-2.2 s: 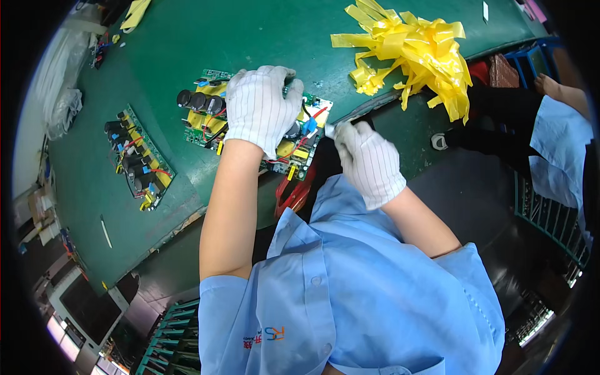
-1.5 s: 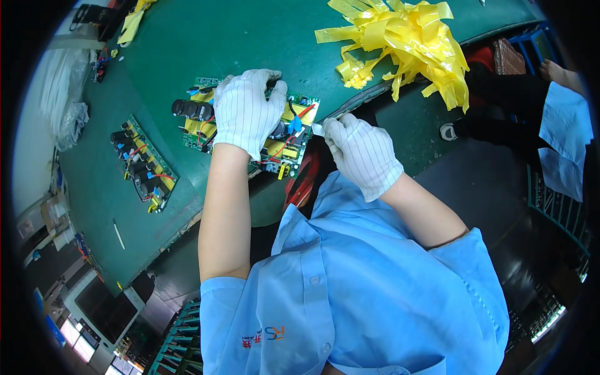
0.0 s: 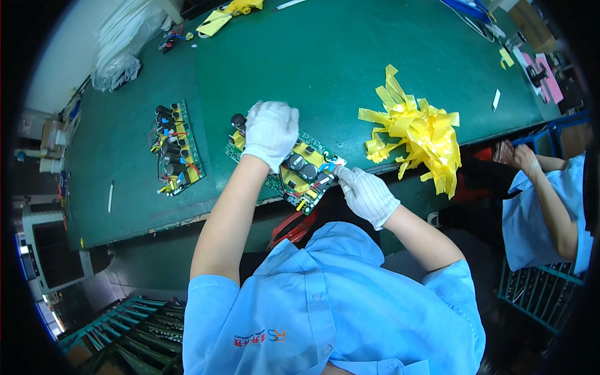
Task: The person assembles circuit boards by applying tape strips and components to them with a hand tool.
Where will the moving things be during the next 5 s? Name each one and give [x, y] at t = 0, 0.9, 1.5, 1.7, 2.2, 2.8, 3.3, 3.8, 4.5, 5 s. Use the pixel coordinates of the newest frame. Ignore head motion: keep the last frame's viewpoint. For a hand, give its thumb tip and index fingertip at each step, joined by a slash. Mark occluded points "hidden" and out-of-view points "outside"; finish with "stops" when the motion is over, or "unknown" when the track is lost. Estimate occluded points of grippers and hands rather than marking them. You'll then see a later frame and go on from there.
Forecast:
left hand: [297, 109]/[290, 104] [274, 107]/[268, 104] [272, 109]/[264, 107] [272, 109]/[266, 110] [271, 110]/[267, 110] [271, 112]/[272, 111] [281, 139]/[272, 125] [287, 133]/[277, 123] [276, 142]/[273, 129] [271, 123]/[265, 113]
right hand: [343, 183]/[337, 172] [337, 164]/[328, 152] [343, 163]/[324, 131] [335, 167]/[319, 144] [326, 159]/[313, 156] [307, 143]/[295, 142] [313, 160]/[298, 149] [309, 169]/[297, 160] [317, 160]/[305, 145] [313, 157]/[302, 149]

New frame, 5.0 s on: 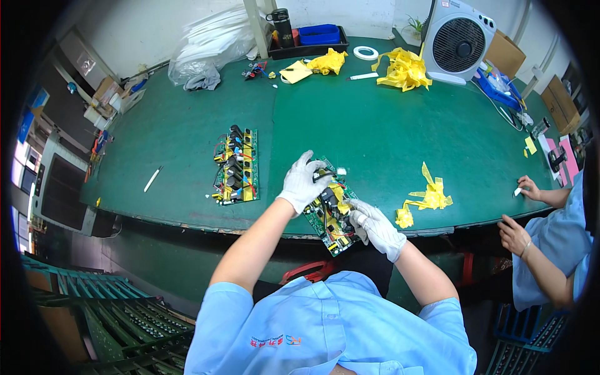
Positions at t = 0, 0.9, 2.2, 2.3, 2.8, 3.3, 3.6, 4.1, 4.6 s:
green circuit board with yellow components: [330, 211] [330, 213] [355, 210] [352, 204] [352, 204] [352, 204] [328, 205] [342, 210] [333, 221]
flat white blade tool: hidden hidden [418, 255] [423, 255] [408, 263] [392, 270] [385, 266] [369, 260] [372, 261]
crumpled yellow tape strip: [404, 217] [329, 168] [404, 218] stops
left hand: [324, 175]/[320, 165] [314, 165]/[310, 155] [337, 195]/[337, 173] [350, 204]/[356, 190] [394, 237]/[401, 217] [369, 229]/[350, 210] [351, 206]/[339, 201] [342, 191]/[336, 189] [315, 209]/[318, 208]
right hand: [355, 210]/[346, 202] [337, 165]/[330, 159] [418, 259]/[425, 243] [421, 258]/[430, 242] [424, 260]/[434, 244] [388, 276]/[399, 263] [379, 273]/[390, 259] [363, 269]/[374, 256] [368, 268]/[378, 253]

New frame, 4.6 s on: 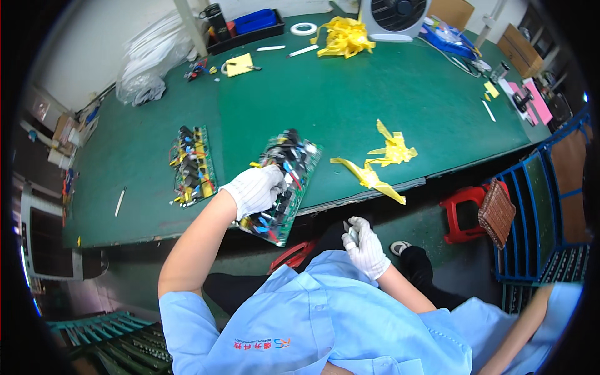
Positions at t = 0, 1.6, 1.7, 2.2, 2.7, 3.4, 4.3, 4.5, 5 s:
green circuit board with yellow components: [281, 187] [221, 219] [219, 222] [218, 220] [222, 216] [220, 214] [250, 170] [254, 175] [253, 176]
flat white blade tool: [348, 228] hidden hidden hidden hidden hidden [332, 181] [334, 186] [334, 181]
left hand: [275, 187]/[278, 186] [298, 160]/[290, 167] [296, 160]/[287, 168] [295, 159]/[287, 169] [294, 156]/[288, 165] [297, 167]/[290, 171] [295, 177]/[282, 164] [298, 183]/[283, 170] [294, 186]/[280, 165]
right hand: [345, 236]/[352, 219] [343, 160]/[342, 153] [336, 167]/[334, 158] [334, 166]/[333, 158] [335, 169]/[333, 159] [315, 166]/[314, 157] [337, 187]/[339, 169] stops

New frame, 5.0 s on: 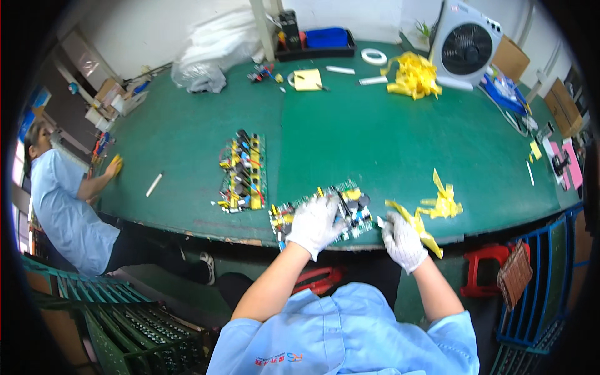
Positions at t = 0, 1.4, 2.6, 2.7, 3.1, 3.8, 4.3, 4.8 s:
flat white blade tool: [382, 222] [370, 213] hidden hidden hidden hidden [360, 277] [362, 272]
left hand: [343, 220]/[334, 196] [335, 216]/[330, 197] [331, 215]/[320, 204] [338, 216]/[327, 205] [348, 213]/[338, 200] [345, 213]/[335, 200] [325, 220]/[315, 213] [322, 220]/[314, 210]
right hand: [386, 230]/[389, 215] [379, 219]/[372, 210] [415, 250]/[417, 235] [409, 255]/[410, 241] [370, 267]/[370, 252] [362, 272]/[363, 256] [356, 282]/[358, 266] [359, 278]/[363, 264]

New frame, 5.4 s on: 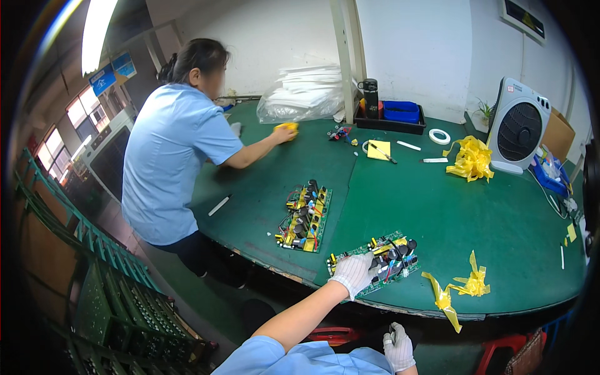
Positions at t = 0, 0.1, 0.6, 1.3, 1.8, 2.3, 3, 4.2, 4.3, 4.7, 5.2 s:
green circuit board with yellow components: [377, 263] [376, 265] [377, 261] [376, 264] [361, 269] [361, 264] [361, 268] [373, 251] [373, 251] [374, 244] [386, 231]
flat white blade tool: [392, 333] [389, 333] [389, 329] hidden hidden [380, 244] [423, 245] [394, 212] [395, 209] [395, 204] [414, 197]
left hand: [379, 267]/[368, 261] [380, 269]/[369, 264] [337, 220]/[345, 222] [375, 267]/[372, 257] [358, 260]/[354, 258] [363, 257]/[356, 245] [359, 261]/[357, 255] [376, 228]/[370, 229] [377, 225]/[370, 227] [377, 218]/[369, 221] [381, 200]/[374, 207]
right hand: [387, 335]/[393, 324] [385, 335]/[392, 324] [384, 334]/[392, 322] [415, 311]/[425, 297] [414, 227]/[420, 215] [379, 249]/[385, 242] [372, 259]/[375, 249] [383, 229]/[393, 228] [384, 226]/[393, 226] [385, 220]/[394, 219] [386, 203]/[397, 208]

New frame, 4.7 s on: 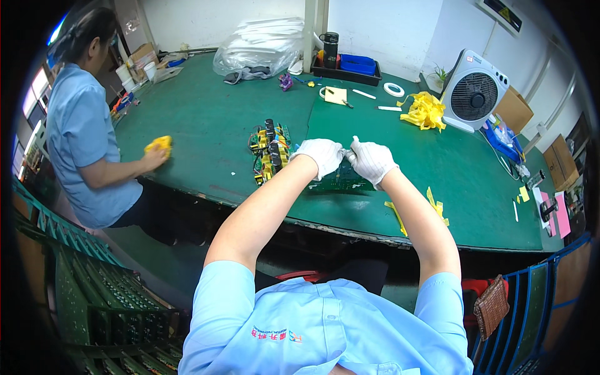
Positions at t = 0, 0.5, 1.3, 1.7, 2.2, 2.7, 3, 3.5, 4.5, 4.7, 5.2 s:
green circuit board with yellow components: [339, 175] [350, 164] [345, 186] [333, 202] [344, 215] [338, 207] [338, 211] [333, 195] [341, 210] [338, 208] [340, 213]
small green circuit board with white connector: hidden hidden [318, 138] [317, 135] [325, 149] stops
flat white blade tool: [356, 140] [374, 135] [385, 178] [385, 178] [385, 178] [380, 171] [381, 173] [384, 178] hidden hidden hidden
left hand: [341, 151]/[332, 155] [343, 136]/[335, 143] [341, 145]/[339, 136] [341, 147]/[338, 148] [351, 220]/[346, 202] [360, 221]/[347, 204] [359, 227]/[349, 210] [341, 212]/[335, 202] [349, 204]/[345, 199] [341, 211]/[334, 205] [344, 200]/[331, 205]
right hand: [348, 153]/[355, 154] [348, 138]/[358, 144] [336, 186]/[346, 189] [305, 229]/[316, 214] [305, 240]/[306, 222] [382, 173]/[388, 164] [381, 177]/[383, 177] [382, 181]/[385, 171] [342, 267]/[336, 267] [338, 274]/[331, 264] [368, 229]/[372, 224]

